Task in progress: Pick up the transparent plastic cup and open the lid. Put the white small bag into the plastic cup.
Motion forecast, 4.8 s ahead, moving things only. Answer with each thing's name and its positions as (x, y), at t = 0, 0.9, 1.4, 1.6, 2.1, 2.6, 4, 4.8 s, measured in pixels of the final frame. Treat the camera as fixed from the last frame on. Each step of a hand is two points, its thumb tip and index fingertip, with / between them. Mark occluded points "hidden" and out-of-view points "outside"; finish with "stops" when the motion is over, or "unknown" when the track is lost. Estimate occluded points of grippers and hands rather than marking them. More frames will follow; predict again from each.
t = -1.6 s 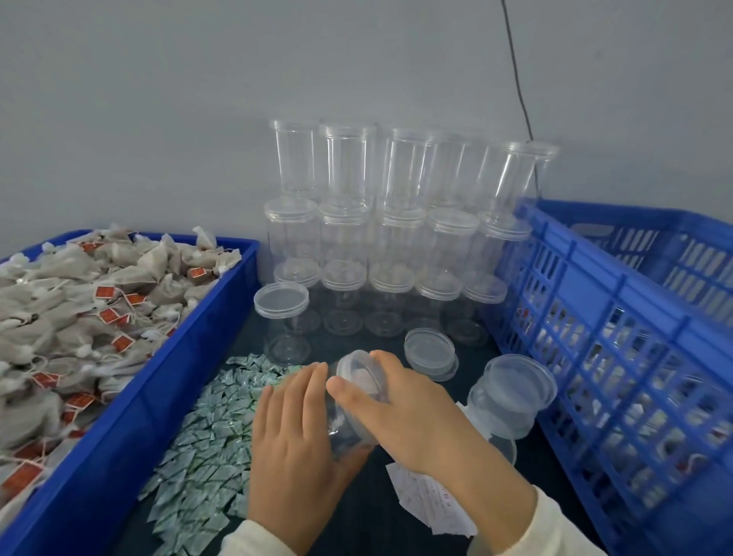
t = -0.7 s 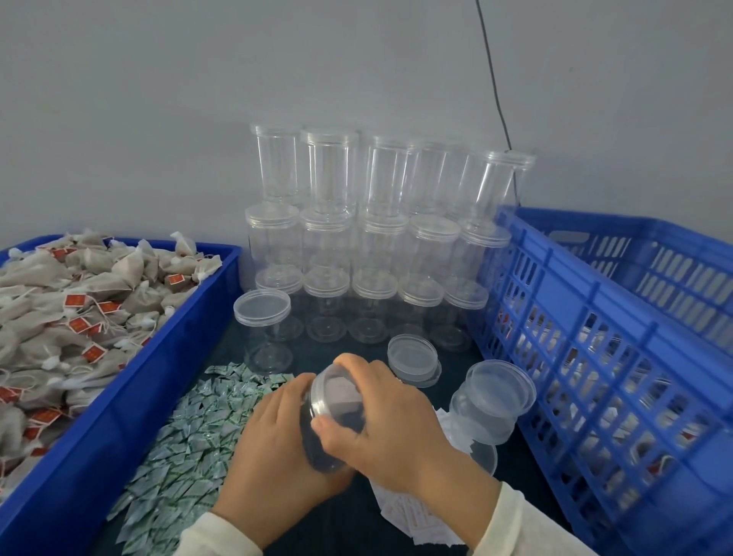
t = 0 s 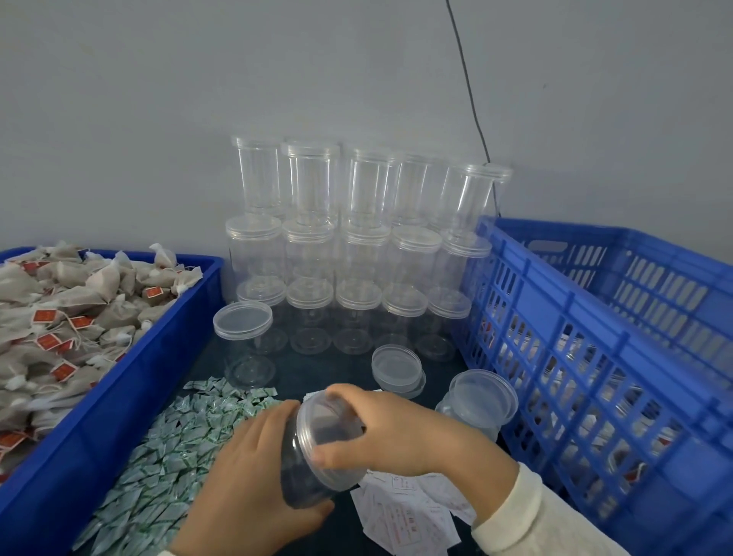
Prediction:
clear plastic cup: (310, 459) (311, 468) (295, 521) (286, 509) (269, 487) (235, 482) (185, 480) (191, 508)
translucent plastic lid: (332, 439) (336, 451) (334, 507) (361, 425) (390, 356) (390, 359) (377, 367) (377, 367)
left hand: (339, 500)/(310, 384) (333, 517)/(301, 423) unknown
right hand: (306, 462)/(309, 404) (327, 499)/(299, 395) (368, 524)/(270, 475) (372, 483)/(319, 379) (368, 356)/(403, 349) (368, 373)/(416, 342) outside/(203, 401) outside/(222, 418)

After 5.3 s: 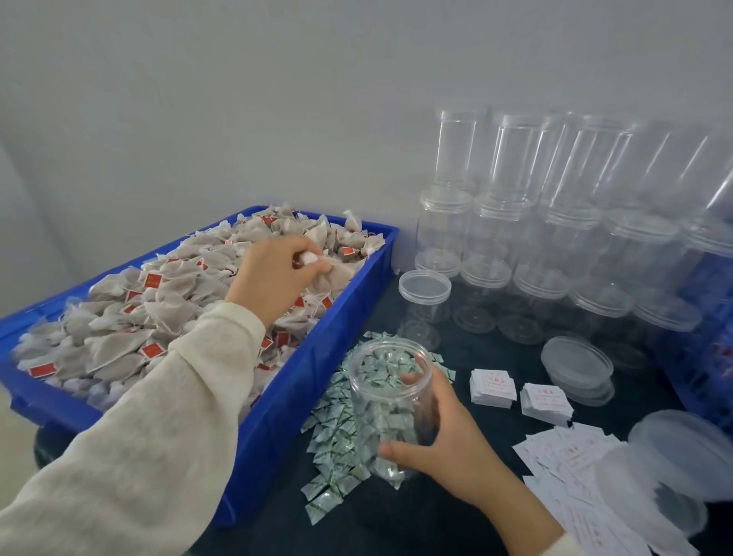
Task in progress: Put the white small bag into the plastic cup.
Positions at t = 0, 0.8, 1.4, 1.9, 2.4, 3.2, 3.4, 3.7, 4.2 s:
clear plastic cup: (393, 408) (393, 399) (392, 406) (387, 414) (390, 404) (406, 412) (408, 415) (406, 417) (405, 401)
white tea bag with red tag: (326, 269) (391, 410) (392, 426) (393, 440) (393, 437) (406, 446) (408, 449) (404, 451) (401, 440)
white tea bag with red tag: hidden hidden hidden hidden hidden hidden hidden (301, 288) (429, 308)
left hand: (330, 262)/(326, 263) (393, 366)/(383, 385) unknown
right hand: (372, 458)/(404, 351) (368, 450)/(399, 337) (371, 463)/(396, 346) (371, 455)/(399, 342) (375, 457)/(402, 351) (389, 463)/(421, 355) (390, 466)/(425, 359) (391, 473)/(418, 362) (385, 459)/(410, 352)

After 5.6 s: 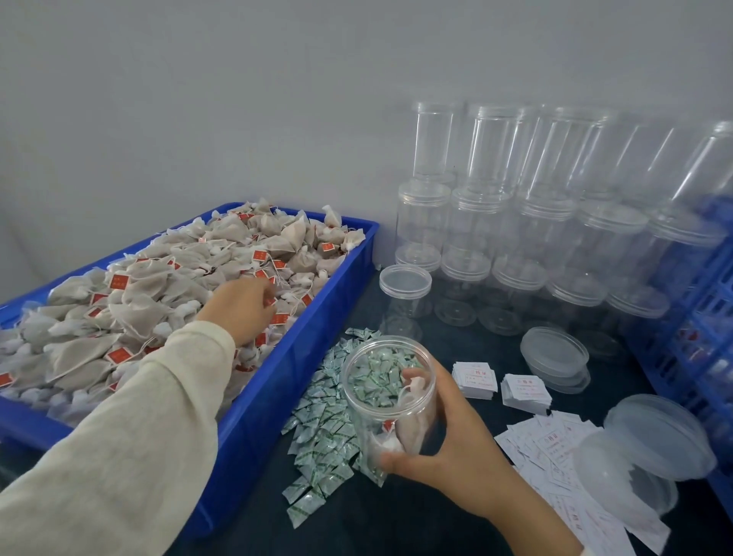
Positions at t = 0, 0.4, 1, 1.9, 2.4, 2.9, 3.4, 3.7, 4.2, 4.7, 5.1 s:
clear plastic cup: (392, 405) (392, 405) (390, 409) (392, 409) (399, 410) (396, 412) (400, 414) (403, 407) (393, 412) (371, 414) (366, 415)
white tea bag with red tag: (387, 443) (387, 442) (386, 445) (385, 447) (391, 450) (389, 456) (394, 455) (400, 454) (390, 456) (371, 456) (366, 456)
white tea bag with red tag: (413, 415) (415, 416) (413, 418) (414, 422) (420, 427) (423, 425) (425, 423) (426, 422) (416, 424) (395, 426) (390, 424)
white tea bag with red tag: hidden hidden hidden (342, 274) (394, 376) (395, 418) (393, 424) (391, 422) (381, 426) (360, 427) (356, 427)
right hand: (373, 464)/(406, 349) (374, 458)/(404, 351) (373, 465)/(404, 354) (373, 469)/(405, 356) (383, 461)/(410, 359) (377, 468)/(403, 353) (380, 468)/(410, 351) (387, 473)/(415, 363) (377, 474)/(411, 357) (357, 475)/(387, 360) (352, 477)/(383, 360)

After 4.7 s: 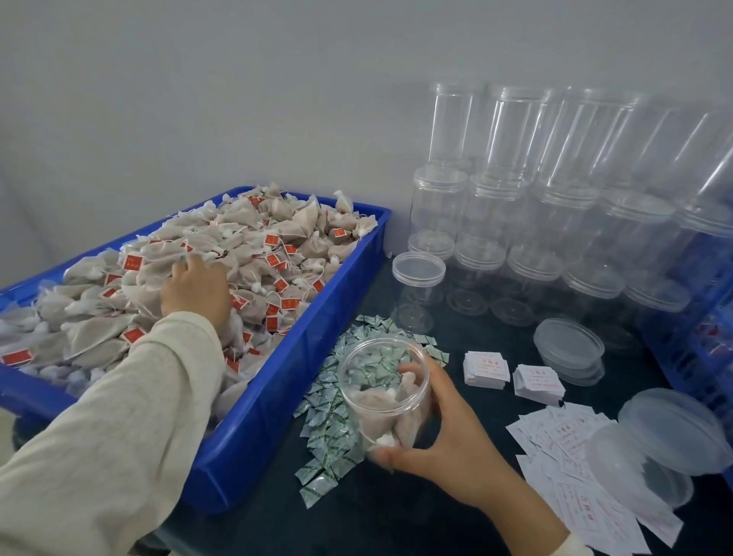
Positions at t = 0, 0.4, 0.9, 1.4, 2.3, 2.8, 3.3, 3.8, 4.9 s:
clear plastic cup: (386, 400) (381, 401) (351, 398) (362, 399) (376, 400) (370, 402) (366, 400) (370, 403) (376, 410)
white tea bag with red tag: (386, 441) (381, 441) (352, 440) (361, 441) hidden hidden hidden hidden hidden
white tea bag with red tag: (410, 413) (406, 410) (375, 406) (385, 411) (398, 418) (394, 415) (390, 413) (395, 415) (401, 421)
white tea bag with red tag: (374, 413) (371, 412) (340, 409) (347, 414) hidden hidden hidden hidden hidden
white tea bag with red tag: hidden hidden (268, 240) (362, 328) (369, 416) (365, 427) (355, 419) (359, 419) (367, 424)
left hand: (216, 298)/(210, 273) (210, 278)/(201, 274) (269, 241)/(271, 227) (368, 320)/(385, 303) (392, 386)/(402, 401) (397, 389)/(414, 410) (276, 249)/(284, 244) (239, 308)/(242, 293) (253, 290)/(247, 296)
right hand: (372, 459)/(402, 347) (367, 461)/(398, 347) (336, 464)/(370, 341) (349, 454)/(380, 340) (359, 465)/(381, 345) (351, 466)/(377, 343) (354, 472)/(380, 349) (356, 469)/(384, 354) (360, 476)/(389, 358)

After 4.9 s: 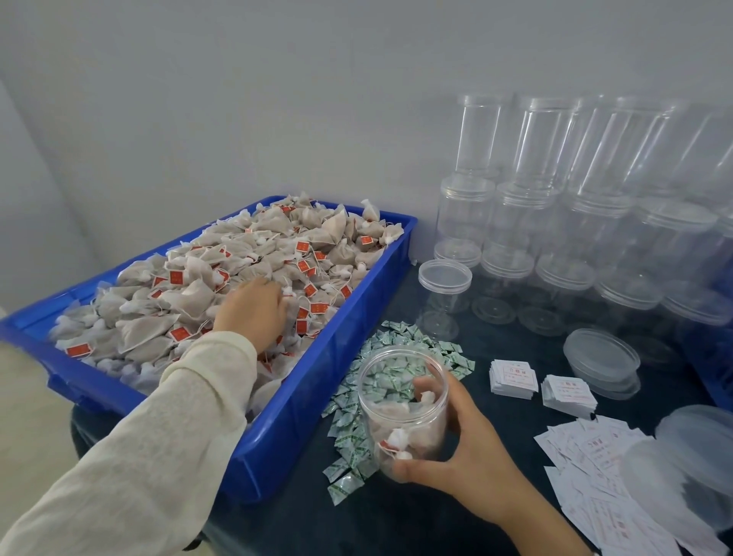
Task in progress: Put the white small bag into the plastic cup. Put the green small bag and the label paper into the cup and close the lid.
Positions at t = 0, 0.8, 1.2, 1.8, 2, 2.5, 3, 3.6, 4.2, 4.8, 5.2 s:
clear plastic cup: (403, 412) (408, 408) (414, 405) (426, 405) (436, 393) (462, 414) (493, 426) (501, 432) (495, 427) (517, 429) (580, 472)
white tea bag with red tag: (283, 295) (388, 315) (418, 374) (434, 404) (444, 411) (469, 428) (493, 444) (501, 450) (491, 451) (511, 453) (574, 491)
small green sachet: hidden hidden hidden hidden hidden hidden hidden hidden (503, 424) (518, 436) (582, 482)
left hand: (285, 294)/(280, 300) (397, 336)/(401, 298) (421, 393)/(426, 368) (447, 376)/(430, 394) (473, 421)/(461, 410) (480, 453)/(458, 436) (419, 445)/(419, 424) (423, 405)/(426, 398) (497, 395)/(514, 407) (517, 308)/(529, 309) (528, 374)/(522, 364)
right hand: (387, 475)/(416, 362) (395, 469)/(423, 357) (400, 466)/(423, 357) (404, 466)/(432, 351) (415, 456)/(441, 351) (437, 474)/(461, 375) (471, 491)/(500, 389) (482, 497)/(508, 392) (469, 480)/(501, 379) (495, 493)/(529, 392) (553, 549)/(585, 423)

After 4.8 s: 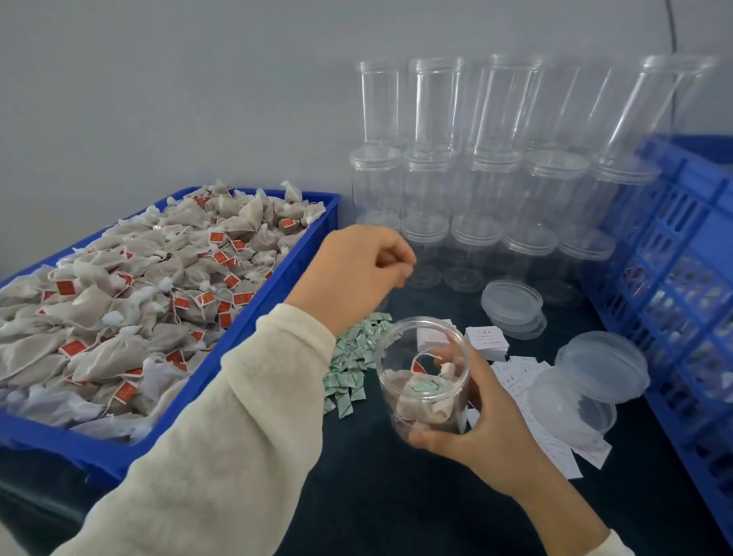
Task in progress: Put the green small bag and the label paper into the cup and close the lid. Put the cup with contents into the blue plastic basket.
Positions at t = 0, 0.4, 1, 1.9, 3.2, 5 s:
clear plastic cup: (424, 381) (479, 408) (493, 409) (496, 393) (493, 370) outside
white tea bag with red tag: (419, 404) (474, 425) (492, 430) (495, 415) (490, 400) hidden
small green sachet: (425, 386) (480, 416) (498, 421) (495, 401) (487, 385) hidden
white paper label with red print: hidden hidden (445, 333) (509, 361) (502, 373) hidden
left hand: (408, 268)/(417, 266) (446, 330)/(443, 321) (445, 342)/(437, 340) (470, 355)/(482, 365) (505, 470)/(462, 334) (565, 320)/(547, 287)
right hand: (409, 443)/(431, 345) (459, 479)/(481, 363) (478, 484)/(503, 369) (473, 458)/(495, 356) (474, 437)/(502, 334) outside

